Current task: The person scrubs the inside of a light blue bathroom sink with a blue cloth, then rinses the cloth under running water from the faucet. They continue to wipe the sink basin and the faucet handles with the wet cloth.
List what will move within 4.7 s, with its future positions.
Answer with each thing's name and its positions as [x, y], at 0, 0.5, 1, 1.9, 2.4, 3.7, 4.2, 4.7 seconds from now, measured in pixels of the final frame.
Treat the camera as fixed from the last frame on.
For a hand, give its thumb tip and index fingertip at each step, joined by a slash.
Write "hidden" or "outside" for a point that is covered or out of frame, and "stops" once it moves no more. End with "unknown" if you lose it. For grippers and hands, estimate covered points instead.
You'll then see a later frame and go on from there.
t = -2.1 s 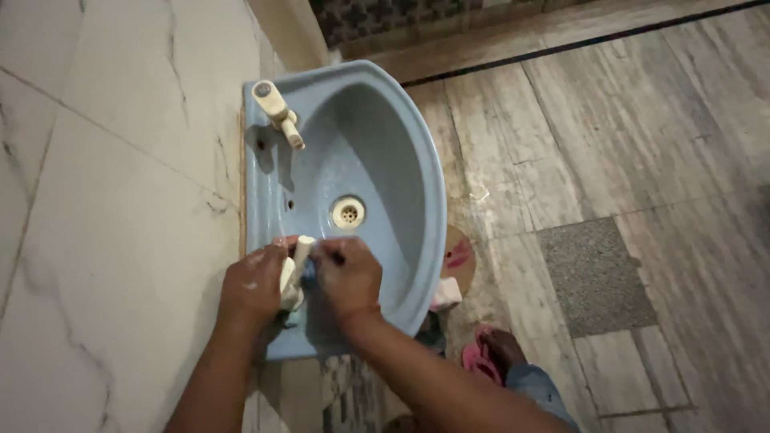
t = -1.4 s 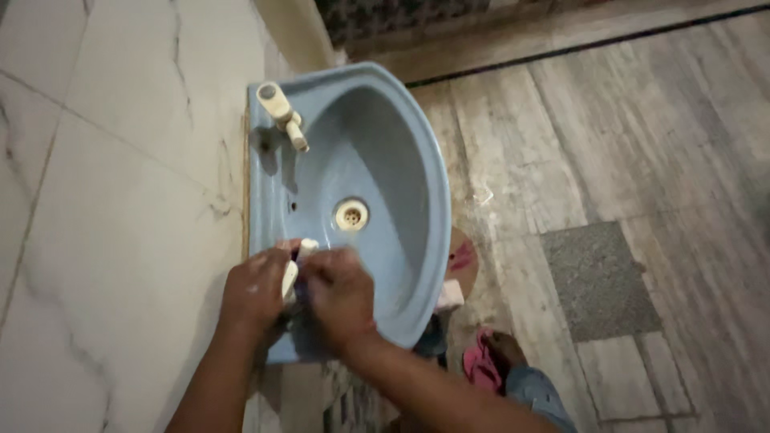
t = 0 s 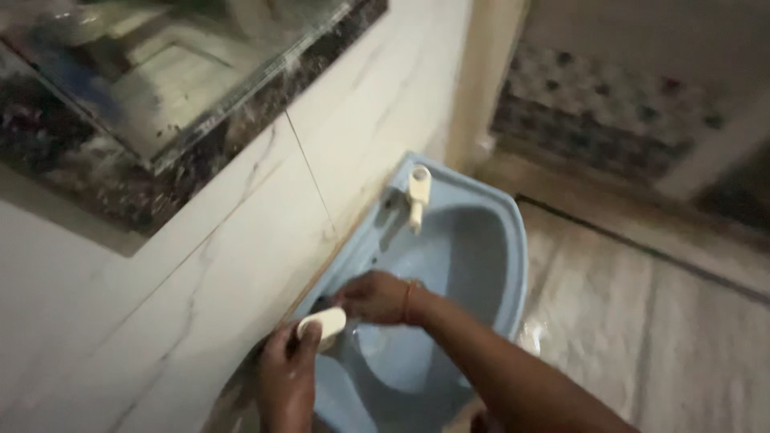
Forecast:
blue cloth: hidden hidden hidden hidden [280, 365] [404, 335] [439, 276] [456, 250]
left hand: [315, 323]/[312, 324] [307, 334]/[315, 340] [291, 340]/[302, 335] [303, 381]/[285, 359] [276, 396]/[264, 377] [336, 402]/[335, 400] [379, 289]/[390, 268] [409, 265]/[425, 224]
right hand: [342, 312]/[337, 310] [324, 327]/[318, 327] [330, 319]/[325, 314] [294, 410]/[276, 413] [272, 383]/[276, 361] [404, 321]/[395, 307] [434, 281]/[429, 276] [458, 258]/[452, 246]

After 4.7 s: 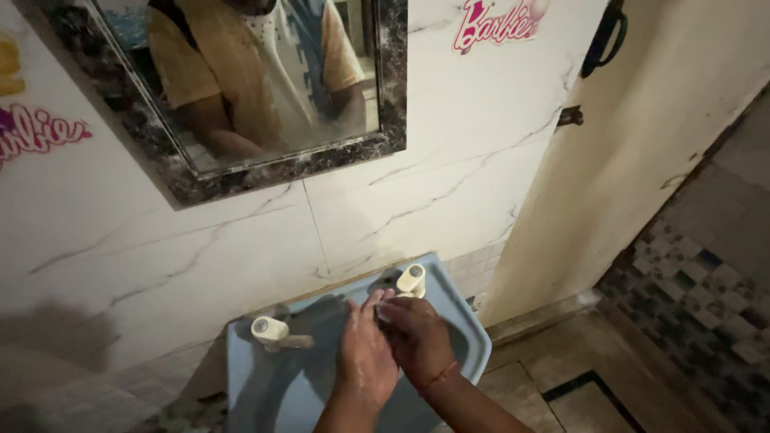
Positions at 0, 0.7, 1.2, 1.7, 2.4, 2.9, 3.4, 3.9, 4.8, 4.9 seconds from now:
blue cloth: [385, 315] [384, 330] [366, 341] [368, 348] hidden hidden hidden hidden [429, 273] [427, 264]
left hand: [347, 302]/[387, 288] [342, 305]/[364, 296] [334, 317]/[342, 307] [325, 333]/[333, 327] [270, 354]/[270, 358] [406, 283]/[405, 267] [415, 287]/[404, 267] [408, 293]/[404, 267] [430, 298]/[425, 260] [432, 299]/[422, 263]
right hand: [385, 323]/[381, 309] [389, 301]/[377, 302] [370, 316]/[365, 308] [370, 320]/[365, 322] [414, 266]/[409, 261] [417, 278]/[409, 279] [416, 275]/[409, 275] [434, 290]/[427, 284] [429, 281]/[434, 270] [422, 269]/[423, 262]

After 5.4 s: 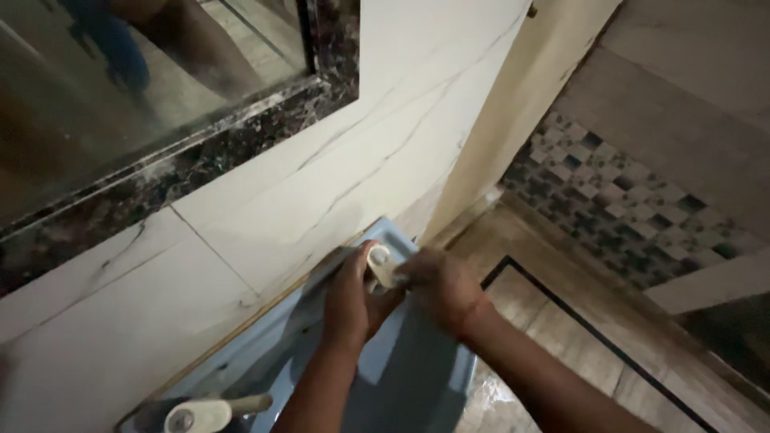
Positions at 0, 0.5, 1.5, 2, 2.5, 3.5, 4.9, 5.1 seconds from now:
left hand: [408, 283]/[377, 239] [403, 283]/[375, 242] [377, 257]/[385, 253] [375, 267]/[370, 249] [374, 273]/[370, 253] [391, 279]/[377, 253] [384, 277]/[378, 249] [388, 274]/[375, 245]
right hand: [407, 289]/[396, 273] [389, 252]/[390, 249] [373, 266]/[370, 253] [370, 264]/[360, 264] [383, 253]/[358, 262] [407, 253]/[398, 254] [387, 252]/[382, 256] [426, 296]/[399, 289]

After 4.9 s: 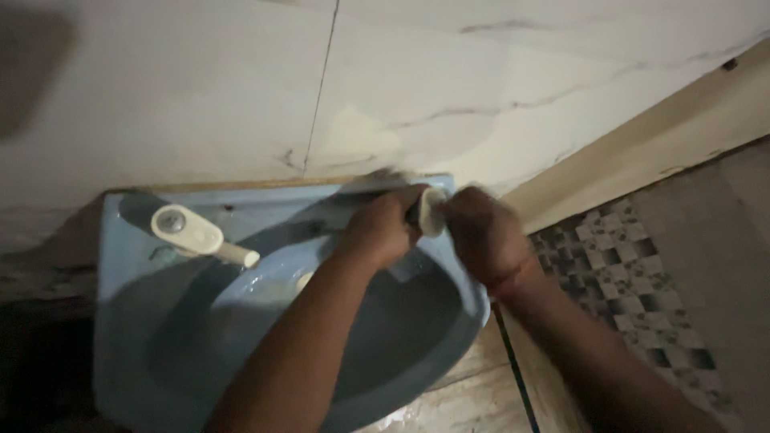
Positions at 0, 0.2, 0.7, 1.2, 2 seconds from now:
left hand: [421, 225]/[433, 195] [426, 226]/[432, 190] [419, 222]/[420, 205] [418, 226]/[418, 208] [410, 226]/[430, 199]
right hand: [442, 203]/[434, 203] [465, 265]/[452, 235] [431, 196]/[417, 194] [448, 220]/[439, 212] [448, 199]/[446, 189]

